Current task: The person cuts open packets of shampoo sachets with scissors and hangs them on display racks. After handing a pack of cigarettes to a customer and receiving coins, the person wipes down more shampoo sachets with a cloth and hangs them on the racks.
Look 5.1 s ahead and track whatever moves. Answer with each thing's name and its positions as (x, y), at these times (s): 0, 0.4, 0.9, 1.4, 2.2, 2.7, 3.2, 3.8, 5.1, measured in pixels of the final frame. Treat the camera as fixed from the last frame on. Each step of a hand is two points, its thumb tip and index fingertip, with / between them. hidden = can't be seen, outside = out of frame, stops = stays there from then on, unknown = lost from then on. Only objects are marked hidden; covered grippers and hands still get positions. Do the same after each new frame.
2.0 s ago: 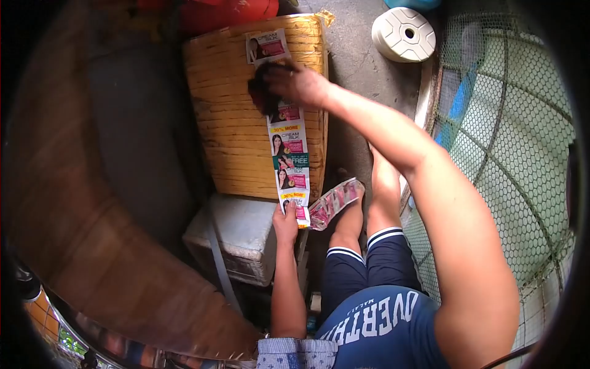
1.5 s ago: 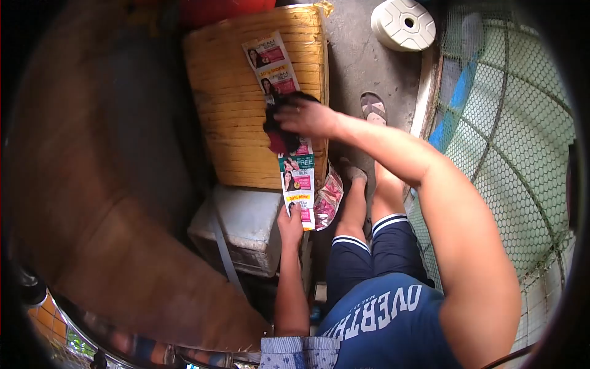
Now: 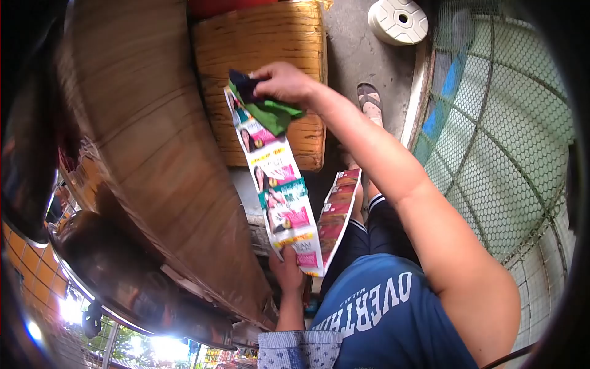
pink and white Cream Silk sachet strip: (281, 194) (293, 138) (288, 150) (290, 149) (265, 262) (263, 312) (278, 309) outside hidden
dark purple and green cloth: (265, 103) (308, 80) (277, 81) (252, 8) (268, 95) (265, 141) outside (88, 347) hidden
left hand: (289, 246)/(288, 238) (286, 188)/(291, 186) (292, 207)/(292, 204) (294, 217)/(296, 217) (273, 307)/(280, 286) (273, 333)/(270, 311) (282, 318)/(286, 307) outside unknown
right hand: (254, 92)/(247, 90) (304, 69)/(302, 61) (289, 90)/(273, 84) outside (265, 63)/(268, 54) (242, 94)/(247, 79) outside (316, 298)/(316, 250) unknown

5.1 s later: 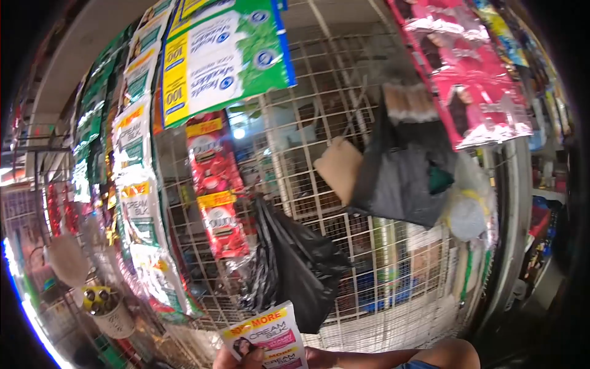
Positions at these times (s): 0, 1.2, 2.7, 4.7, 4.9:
pink and white Cream Silk sachet strip: (267, 343) (357, 246) (302, 266) (156, 231) (138, 198)
left hand: (258, 352)/(253, 343) (375, 236)/(364, 153) (130, 75)/(163, 74) (105, 70)/(121, 61) (107, 22)/(121, 13)
right hand: (290, 356)/(283, 356) (396, 304)/(392, 304) (326, 272)/(346, 178) outside outside

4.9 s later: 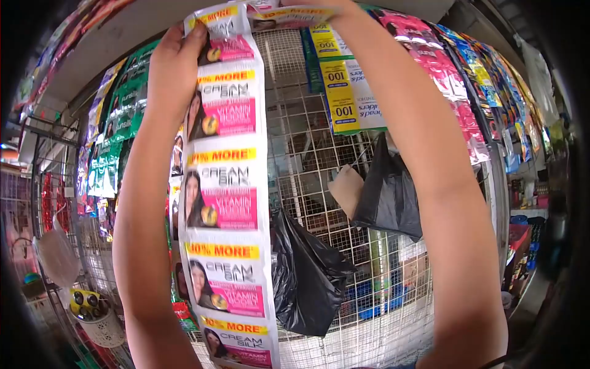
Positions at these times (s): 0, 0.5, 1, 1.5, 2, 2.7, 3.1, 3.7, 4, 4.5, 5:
pink and white Cream Silk sachet strip: (226, 189) (289, 153) (316, 134) (304, 168) (363, 142) stops
left hand: (205, 26)/(207, 21) outside (256, 2)/(243, 6) (256, 11)/(243, 12) (201, 29)/(190, 40) (246, 33)/(243, 48) (249, 26)/(209, 31) (216, 45)/(199, 44) (150, 133)/(161, 149) outside outside
right hand: outside outside outside (407, 35)/(396, 24) (386, 56)/(376, 47) (407, 78)/(397, 67) (441, 151)/(437, 140) (511, 228)/(499, 237) (460, 248)/(452, 253) (371, 349)/(363, 355) outside

